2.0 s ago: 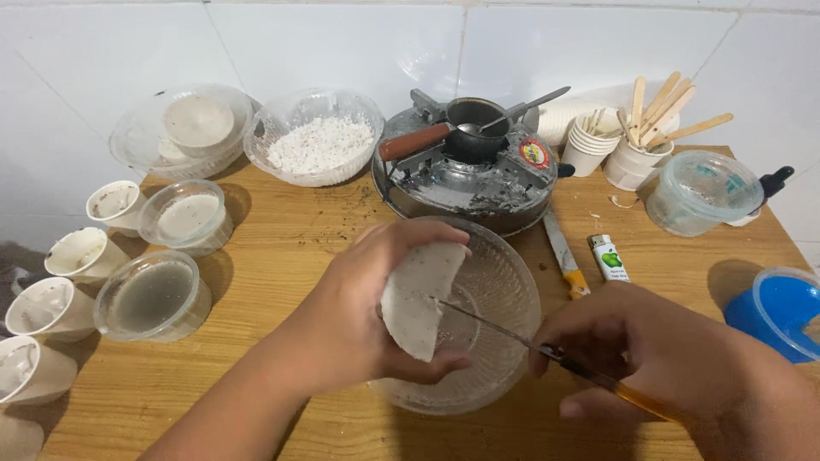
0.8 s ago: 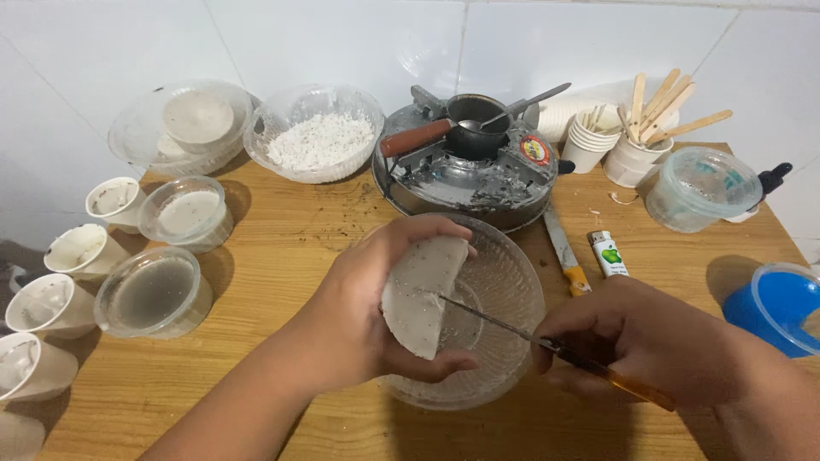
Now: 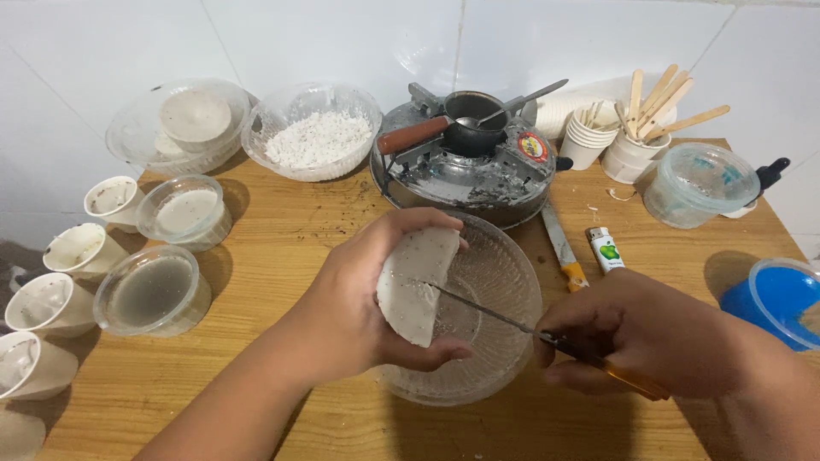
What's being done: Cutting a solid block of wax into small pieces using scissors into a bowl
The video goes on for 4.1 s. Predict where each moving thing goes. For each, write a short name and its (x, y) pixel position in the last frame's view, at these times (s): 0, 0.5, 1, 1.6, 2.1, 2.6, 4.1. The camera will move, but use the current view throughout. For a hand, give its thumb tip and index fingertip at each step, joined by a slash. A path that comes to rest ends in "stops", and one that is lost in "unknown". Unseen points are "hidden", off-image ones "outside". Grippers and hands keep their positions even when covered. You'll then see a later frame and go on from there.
white wax block: (414, 283) (414, 280) (416, 280) (419, 289) (425, 292) (430, 299) (417, 284)
left hand: (465, 356)/(449, 224) (463, 353)/(448, 221) (462, 350)/(449, 223) (462, 363)/(456, 234) (467, 373)/(463, 234) (470, 387)/(469, 239) (460, 361)/(452, 225)
right hand: (546, 376)/(555, 382) (550, 375)/(557, 384) (552, 383)/(551, 381) (554, 401)/(562, 378) (554, 399)/(505, 381) (537, 399)/(532, 381) (539, 383)/(569, 368)

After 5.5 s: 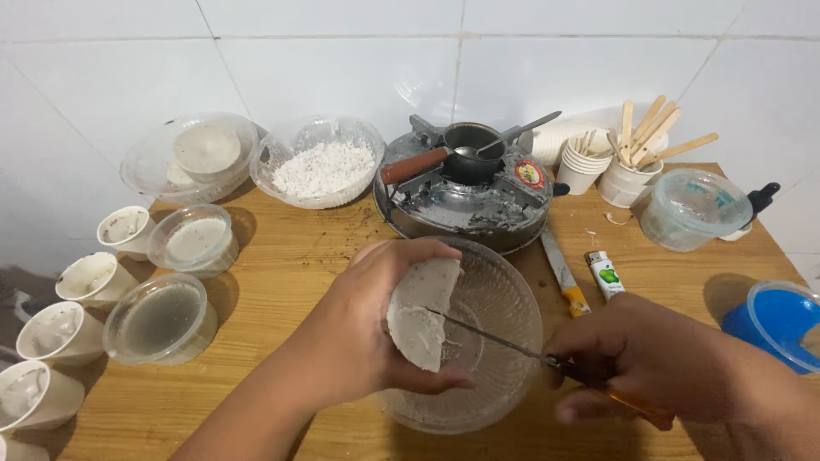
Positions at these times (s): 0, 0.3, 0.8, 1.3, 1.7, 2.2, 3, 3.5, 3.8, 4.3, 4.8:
orange-handled scissors: (553, 361) (554, 359) (559, 363) (552, 367) (547, 366) (544, 365) (540, 362) (537, 364) (557, 364) (583, 355) (577, 354)
left hand: (464, 389)/(448, 256) (461, 388)/(448, 254) (457, 382)/(438, 247) (468, 407)/(463, 268) (471, 411)/(466, 265) (469, 409)/(463, 265) (462, 394)/(454, 254) (467, 401)/(461, 264) (466, 395)/(459, 264) (454, 363)/(448, 251) (417, 360)/(455, 263)
right hand: (554, 415)/(574, 395) (555, 413)/(576, 393) (572, 421)/(555, 405) (562, 428)/(528, 405) (552, 425)/(533, 403) (539, 421)/(531, 406) (547, 435)/(520, 390) (539, 430)/(557, 389) (555, 421)/(570, 399) (570, 411)/(605, 399) (593, 424)/(578, 394)

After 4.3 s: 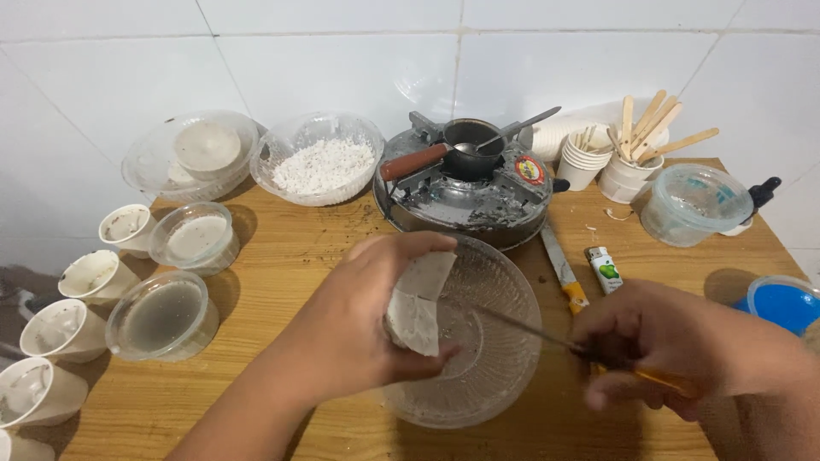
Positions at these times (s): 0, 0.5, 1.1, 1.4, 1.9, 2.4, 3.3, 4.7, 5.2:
orange-handled scissors: (583, 351) (577, 350) (576, 335) (574, 306) (536, 300) (570, 297) (560, 305) hidden hidden
white wax block: (418, 302) (418, 319) (417, 309) (414, 294) (410, 298) (400, 284) (423, 296) (452, 359) (431, 310)
white wax wedge: hidden hidden hidden hidden hidden hidden hidden (485, 328) (522, 279)
left hand: (454, 358)/(447, 247) (418, 356)/(455, 259) (413, 345)/(447, 246) (456, 340)/(439, 245) (466, 343)/(451, 251) (445, 320)/(430, 227) (452, 338)/(445, 245) (479, 410)/(458, 295) (460, 347)/(439, 274)
right hand: (570, 407)/(605, 395) (593, 419)/(578, 390) (642, 378)/(569, 359) (557, 339)/(533, 297) (550, 313)/(538, 281) (588, 316)/(552, 278) (587, 329)/(581, 311) (490, 361)/(493, 301) (528, 320)/(538, 262)

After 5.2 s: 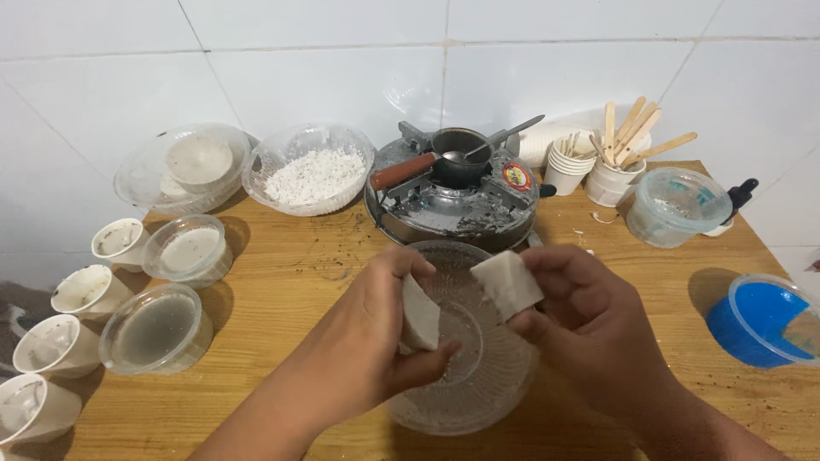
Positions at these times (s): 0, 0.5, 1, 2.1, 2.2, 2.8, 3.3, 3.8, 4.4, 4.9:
white wax block: (419, 315) (410, 292) (421, 260) (402, 262) (398, 262) (418, 283) (439, 276) (558, 322) hidden hidden
white wax wedge: (507, 283) (519, 276) (530, 272) (636, 210) (620, 216) (671, 192) (641, 206) (448, 191) (298, 199) (169, 205)
left hand: (449, 351)/(426, 279) (427, 306)/(423, 259) (425, 289)/(412, 225) (418, 277)/(386, 211) (410, 273)/(385, 216) (437, 301)/(424, 249) (459, 284)/(445, 255) (570, 348)/(569, 306) (631, 354)/(618, 336) (572, 339)/(568, 344)
right hand: (514, 322)/(522, 266) (522, 316)/(534, 256) (527, 302)/(523, 242) (609, 228)/(633, 197) (594, 233)/(619, 203) (637, 209)/(663, 174) (609, 230)/(641, 192) (436, 213)/(434, 174) (403, 182)/(382, 185) (417, 215)/(405, 196)

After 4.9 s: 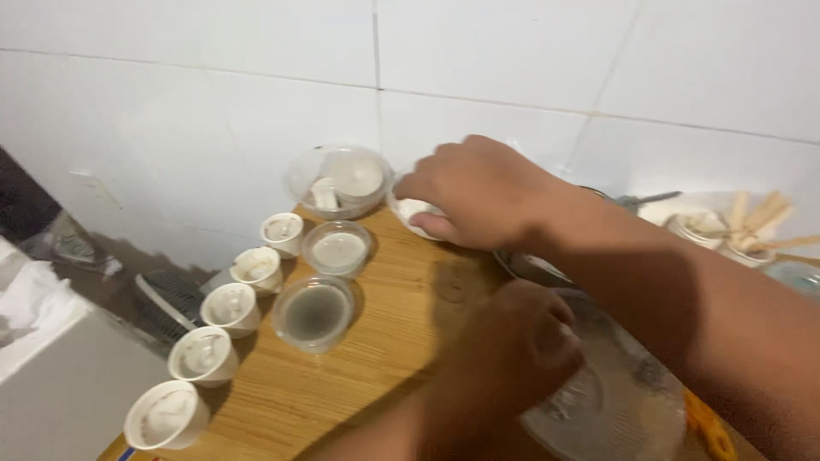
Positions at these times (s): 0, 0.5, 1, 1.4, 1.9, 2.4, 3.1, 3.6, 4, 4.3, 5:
orange-handled scissors: (566, 327) (566, 327) (566, 327) (565, 338) (565, 352) (571, 373) (611, 319) (570, 249) (584, 264) (588, 304) (518, 296)
white wax block: hidden (443, 302) (418, 269) (402, 268) (406, 272) (411, 285) (438, 309) (434, 303) (440, 308) (446, 315) (423, 298)
yellow-handled knife: (593, 307) (593, 307) (593, 307) (593, 307) (557, 298) (565, 310) (572, 315) stops
left hand: (570, 342)/(566, 347) (448, 311)/(446, 288) (423, 295)/(381, 237) (396, 294)/(353, 231) (389, 296)/(376, 217) (431, 302)/(399, 258) (455, 330)/(434, 291) (448, 319)/(428, 282) (455, 330)/(421, 300) (456, 340)/(427, 314) (414, 301)/(421, 248)
right hand: (419, 222)/(407, 203) (575, 261)/(586, 277) (545, 301)/(579, 307) (545, 340)/(562, 328) (566, 379)/(591, 362) (590, 396)/(605, 383) (608, 351)/(653, 338) (610, 266)/(614, 262) (592, 294)/(560, 264) (595, 350)/(633, 313) (506, 343)/(507, 263)

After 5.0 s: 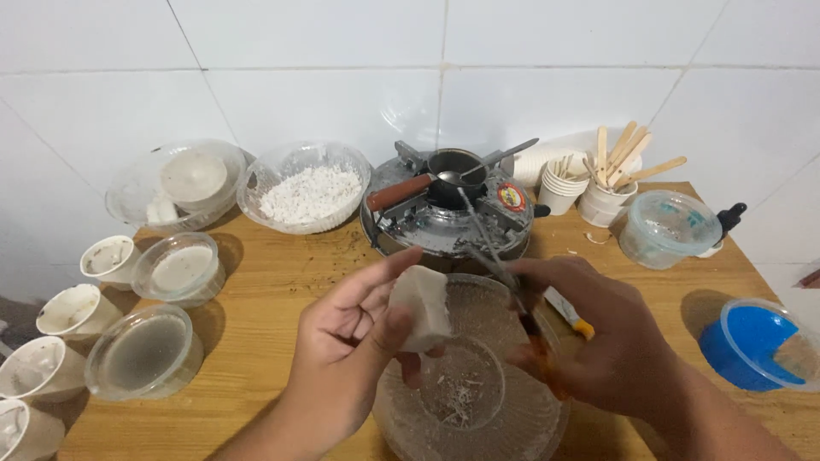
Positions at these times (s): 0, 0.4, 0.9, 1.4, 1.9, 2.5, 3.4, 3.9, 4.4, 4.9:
orange-handled scissors: (523, 307) (508, 298) (535, 299) (530, 323) (514, 359) (522, 361) (521, 365) (522, 374) (528, 382) (526, 381)
white wax block: (420, 307) (406, 291) (429, 312) (422, 323) (428, 328) (434, 333) (420, 330) stops
left hand: (410, 311)/(418, 254) (361, 261)/(440, 258) (446, 351)/(439, 279) (433, 356)/(408, 297) (428, 353)/(418, 276) (432, 359)/(443, 291) (423, 357)/(446, 279) (425, 359)/(441, 284) (425, 367)/(450, 288) (427, 356)/(448, 287)
right hand: (507, 355)/(509, 270) (502, 333)/(505, 266) (511, 348)/(529, 264) (501, 378)/(518, 303) (489, 412)/(510, 329) (517, 383)/(504, 331) (534, 403)/(505, 337) (520, 407)/(495, 351) (526, 413)/(501, 355) (526, 410)/(503, 349)

